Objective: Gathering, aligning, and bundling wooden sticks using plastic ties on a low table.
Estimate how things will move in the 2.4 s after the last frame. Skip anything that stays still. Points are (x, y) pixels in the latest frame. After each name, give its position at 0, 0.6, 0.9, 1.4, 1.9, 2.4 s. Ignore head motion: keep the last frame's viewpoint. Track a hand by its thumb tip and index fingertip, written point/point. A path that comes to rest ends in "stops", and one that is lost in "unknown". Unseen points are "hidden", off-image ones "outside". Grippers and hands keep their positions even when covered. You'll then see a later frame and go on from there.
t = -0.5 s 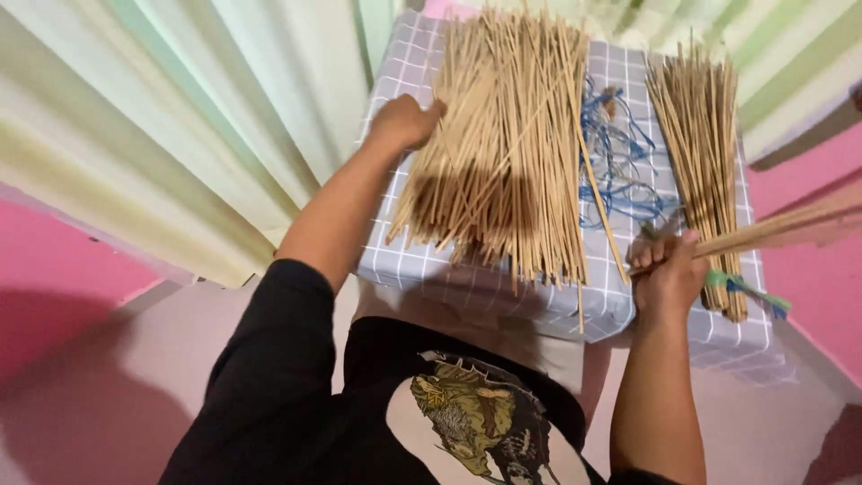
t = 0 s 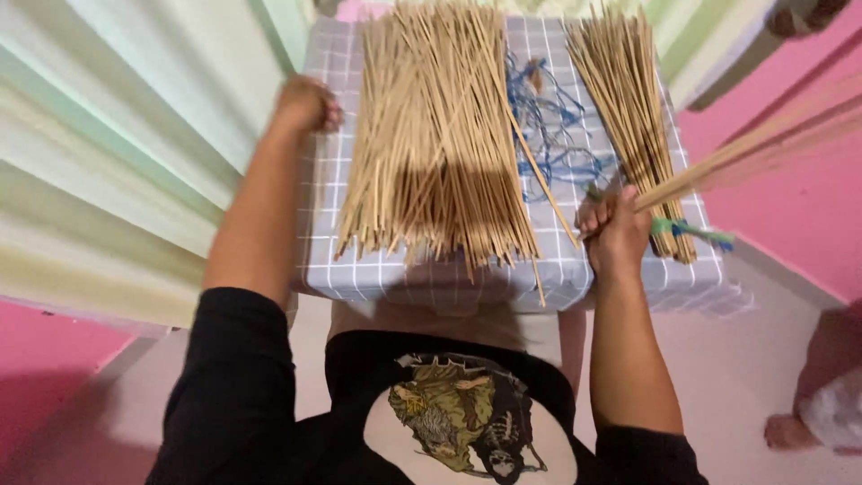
untied handful of wooden sticks: (738, 154) (713, 169) (723, 156) (620, 128) (751, 163) (693, 122)
single thin wooden stick: (325, 88) (316, 115) (289, 83) hidden hidden hidden
left hand: (322, 99)/(322, 86) (314, 145)/(315, 145) (274, 114)/(282, 114) (458, 285)/(463, 269) (355, 165)/(343, 163) (356, 168)/(352, 176)
right hand: (636, 187)/(615, 214) (629, 188)/(610, 215) (637, 189)/(624, 203) (505, 223)/(485, 245) (774, 115)/(739, 145) (610, 178)/(594, 196)

